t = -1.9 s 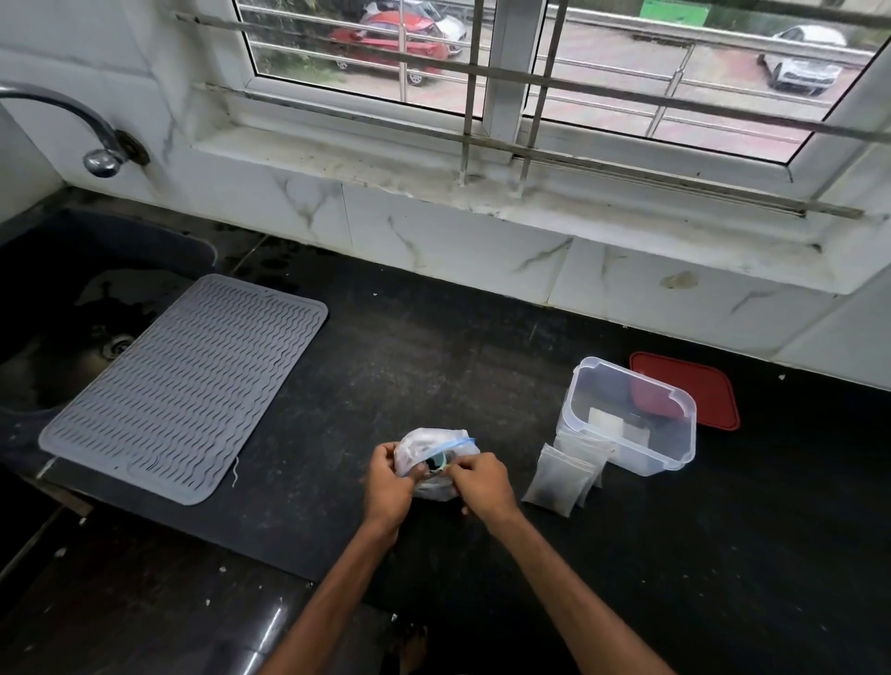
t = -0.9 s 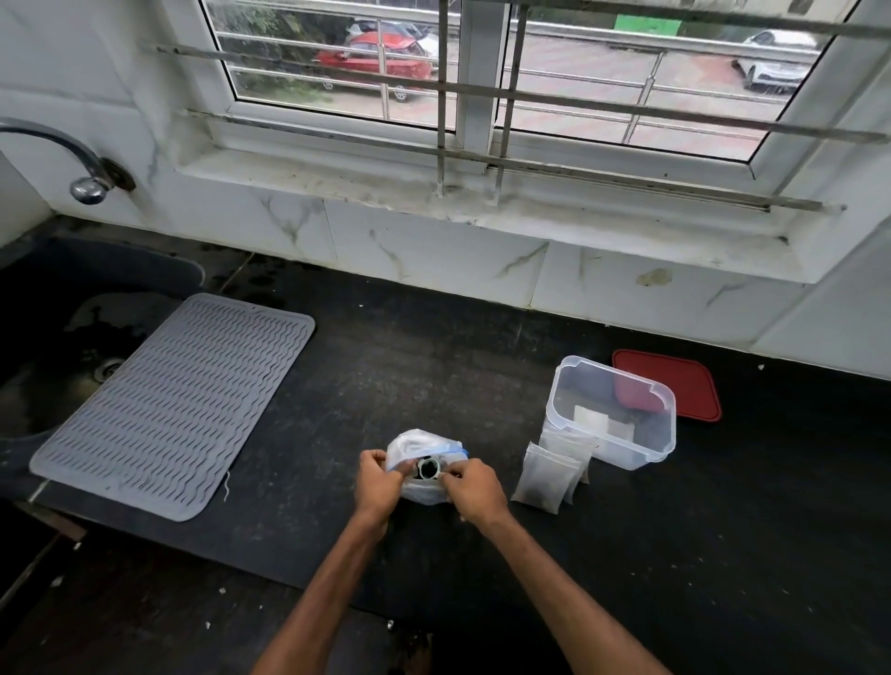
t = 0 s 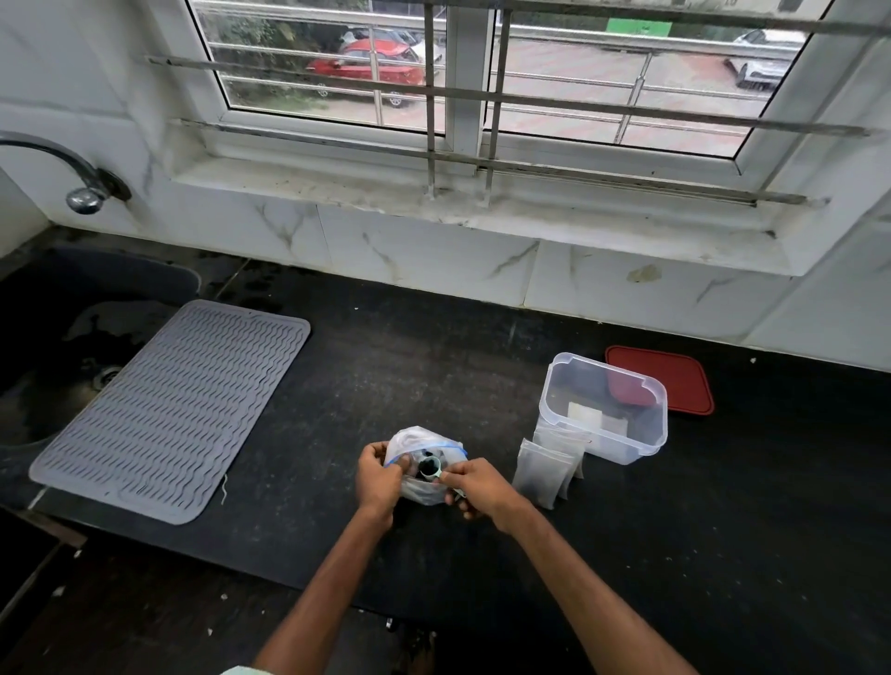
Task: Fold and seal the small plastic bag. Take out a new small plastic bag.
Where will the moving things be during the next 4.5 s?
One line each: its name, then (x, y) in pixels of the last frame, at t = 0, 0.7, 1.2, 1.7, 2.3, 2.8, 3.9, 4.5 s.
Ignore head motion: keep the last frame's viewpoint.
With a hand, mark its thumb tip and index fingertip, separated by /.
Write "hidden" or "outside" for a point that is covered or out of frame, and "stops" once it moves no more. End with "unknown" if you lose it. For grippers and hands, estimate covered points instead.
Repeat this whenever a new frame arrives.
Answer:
teal measuring spoon: (440, 476) (491, 449) (607, 439) (592, 433) (578, 444) (580, 456) (581, 463) (672, 485)
blue-zip plastic bag of granules: (422, 463) (436, 458) (412, 449) stops
small clear zip bag: (540, 473) (551, 476) (558, 479) (555, 481) (561, 489) (556, 492) (550, 489) (559, 483)
left hand: (407, 460)/(396, 450) (423, 440)/(389, 426) (559, 482)/(566, 450) (557, 486)/(563, 472) (564, 494)/(569, 471) (554, 480)/(557, 471) (553, 481)/(557, 474) (573, 486)/(568, 474)
right hand: (442, 476)/(434, 484) (495, 452)/(480, 461) (614, 442)/(597, 448) (600, 439)/(585, 448) (581, 447)/(575, 459) (587, 457)/(584, 468) (585, 472)/(585, 462) (676, 491)/(675, 489)

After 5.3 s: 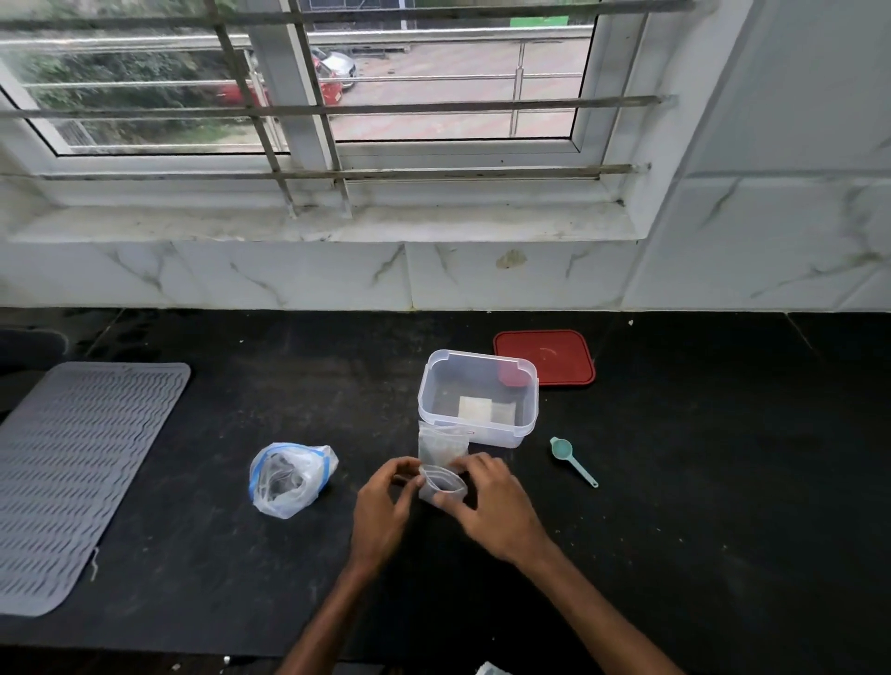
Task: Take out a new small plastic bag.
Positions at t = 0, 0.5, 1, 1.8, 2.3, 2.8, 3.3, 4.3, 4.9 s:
small clear zip bag: (441, 487) (430, 492) (426, 490) (433, 488) (443, 473) (441, 479) (448, 467) stops
small clear zip bag: (503, 413) (503, 413) (503, 413) (503, 413) (503, 413) (503, 413) (503, 413) (471, 407) (487, 418)
left hand: (421, 481)/(424, 469) (412, 485)/(417, 483) (414, 484)/(412, 483) (409, 479)/(407, 478) (423, 448)/(420, 448) (449, 473)/(437, 448) (456, 457)/(441, 436) (417, 432)/(413, 415) (479, 400)/(479, 405)
right hand: (433, 496)/(448, 465) (426, 484)/(430, 479) (413, 484)/(418, 481) (434, 482)/(447, 477) (467, 447)/(470, 446) (444, 475)/(451, 462) (459, 449)/(470, 451) (491, 396)/(477, 404) (489, 398)/(484, 394)

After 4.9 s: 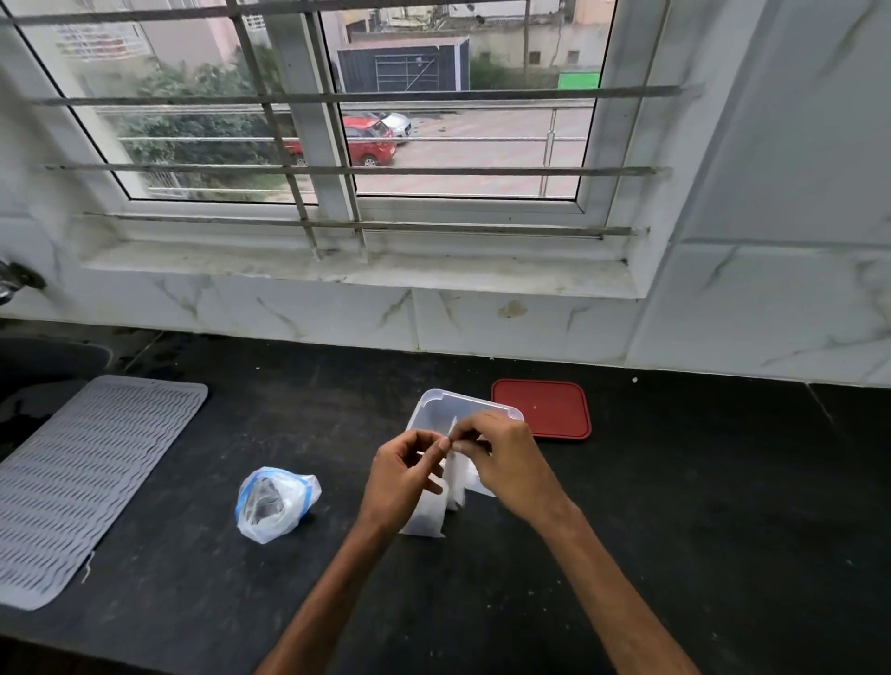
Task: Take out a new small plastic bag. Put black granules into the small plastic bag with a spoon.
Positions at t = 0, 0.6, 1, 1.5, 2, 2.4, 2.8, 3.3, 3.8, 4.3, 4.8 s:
teal measuring spoon: (557, 515) (557, 515) (557, 515) (557, 515) (557, 515) (557, 515) (557, 515) (557, 515) (557, 515) (557, 504) (558, 493)
small clear zip bag: (455, 463) (424, 486) (415, 506) (419, 508) (403, 507) (410, 510) (411, 528) (412, 547) (410, 539) (411, 534) (404, 541)
left hand: (447, 444)/(447, 449) (422, 487)/(408, 496) (424, 516)/(426, 503) (446, 548)/(420, 476) (423, 509)/(420, 496) (431, 510)/(420, 492) (436, 535)/(408, 503) (440, 559)/(402, 505) (433, 548)/(420, 505) (439, 552)/(399, 490) (320, 506)/(296, 491)
right hand: (457, 443)/(453, 438) (444, 476)/(437, 470) (421, 513)/(419, 500) (438, 508)/(445, 491) (394, 518)/(397, 513) (416, 518)/(405, 510) (435, 530)/(414, 525) (463, 529)/(444, 512) (466, 536)/(457, 521) (524, 509)/(525, 507) (560, 501)/(568, 508)

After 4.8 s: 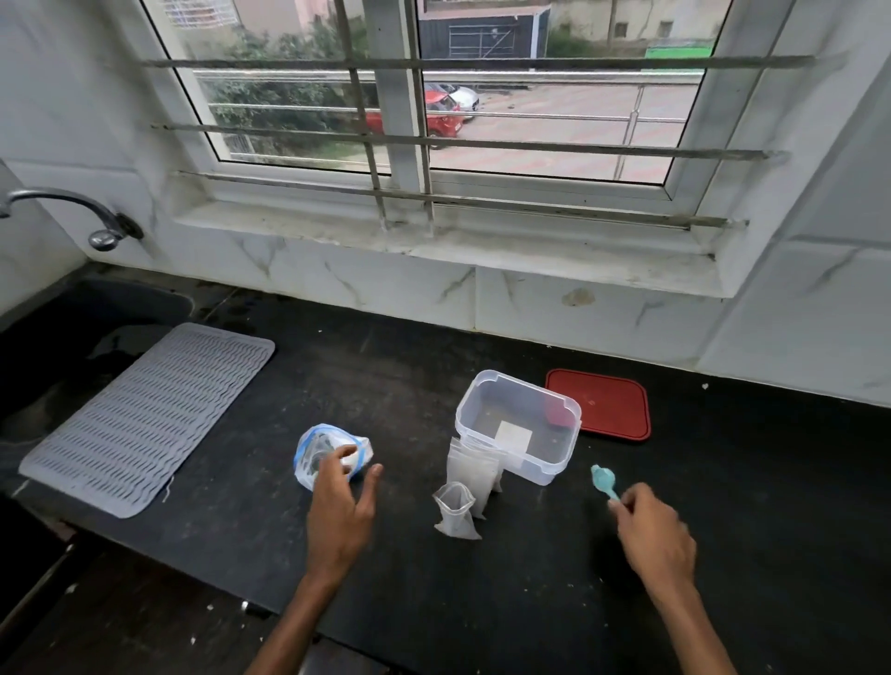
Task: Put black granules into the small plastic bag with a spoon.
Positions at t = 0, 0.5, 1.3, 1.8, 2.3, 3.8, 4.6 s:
teal measuring spoon: (611, 491) (363, 458) (335, 463) (349, 478) (347, 488) (411, 458) (476, 501)
blue-zip plastic bag of granules: (329, 455) (349, 462) (335, 474) (338, 480) (339, 483) (329, 461) (325, 461)
left hand: (375, 468)/(354, 450) (325, 466)/(321, 484) (321, 480)/(308, 479) (314, 477)/(311, 470) (337, 474)/(319, 477) (311, 457)/(286, 435) (477, 524)/(461, 491)
right hand: (613, 500)/(622, 509) (362, 458)/(367, 455) (339, 464)/(345, 465) (345, 483)/(347, 493) (342, 490)/(341, 498) (414, 460)/(409, 462) (476, 501)/(477, 501)

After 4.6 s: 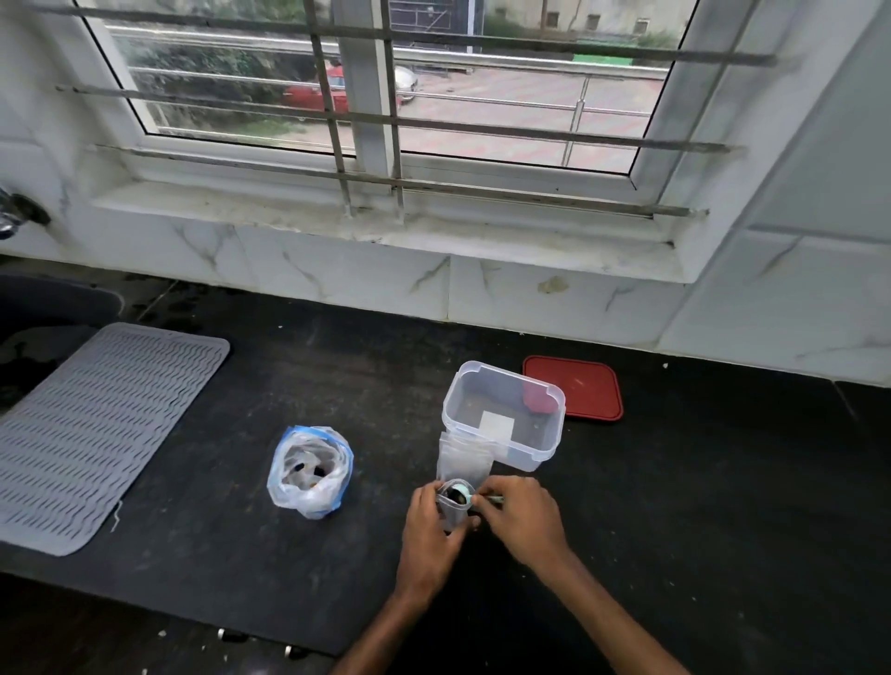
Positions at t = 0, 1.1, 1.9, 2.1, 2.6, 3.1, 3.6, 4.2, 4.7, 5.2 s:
teal measuring spoon: (473, 495) (403, 461) (312, 474) (311, 477) (305, 474) (311, 474) (314, 476) stops
blue-zip plastic bag of granules: (310, 472) (310, 472) (293, 483) (293, 485) (291, 491) (291, 491) (289, 482) (285, 494) (280, 490) (288, 488)
left hand: (476, 518)/(457, 487) (301, 458)/(258, 466) (290, 469)/(285, 483) (290, 497)/(276, 488) (273, 498)/(271, 490) (275, 483)/(285, 481) (275, 469)/(280, 468) (269, 478)/(264, 477) (263, 479)/(270, 472) (286, 477)/(281, 464)
right hand: (475, 496)/(476, 495) (408, 465)/(406, 460) (318, 467)/(325, 474) (320, 471)/(326, 478) (306, 477)/(311, 486) (305, 479)/(308, 480) (307, 479)/(311, 480) (319, 482)/(313, 485) (308, 480)/(309, 479) (313, 483)/(312, 493)

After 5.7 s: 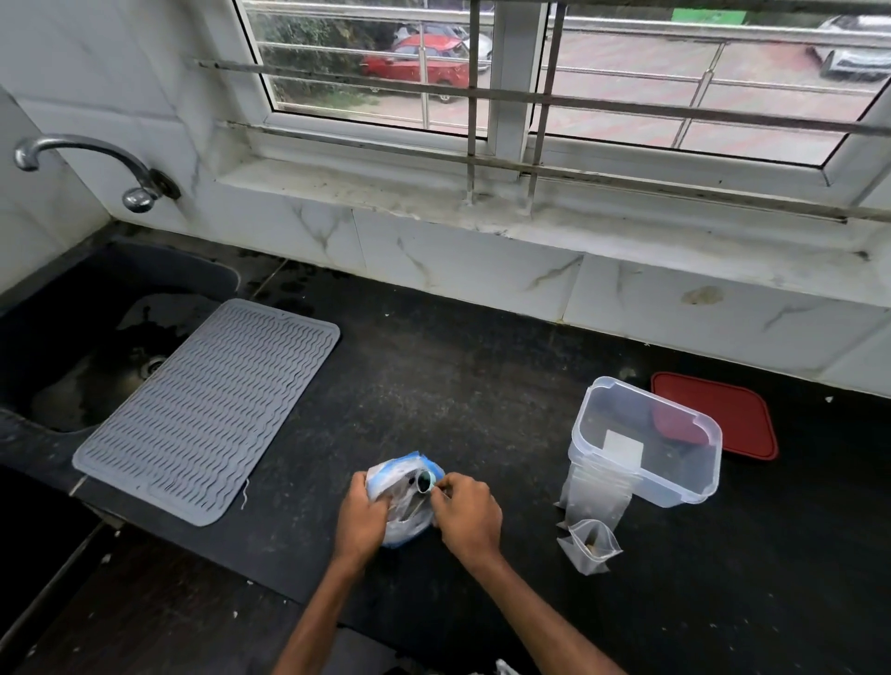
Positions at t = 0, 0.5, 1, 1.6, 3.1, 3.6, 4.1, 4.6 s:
teal measuring spoon: (433, 484) (428, 484) (426, 482) (422, 493) (419, 499) (427, 499) (442, 503) (447, 505)
blue-zip plastic bag of granules: (404, 497) (401, 497) (399, 496) (395, 496) (384, 514) (389, 509) (402, 499) (406, 499)
left hand: (388, 498)/(385, 486) (398, 492)/(385, 480) (388, 491)/(396, 482) (398, 508)/(389, 466) (382, 527)/(362, 536) (381, 530)/(366, 507) (376, 501)/(377, 494) (388, 495)/(370, 495)
right hand: (435, 487)/(436, 488) (446, 518)/(443, 505) (429, 490)/(430, 495) (426, 499)/(418, 503) (421, 502)/(418, 515) (430, 500)/(428, 497) (448, 503)/(442, 513) (452, 506)/(447, 514)

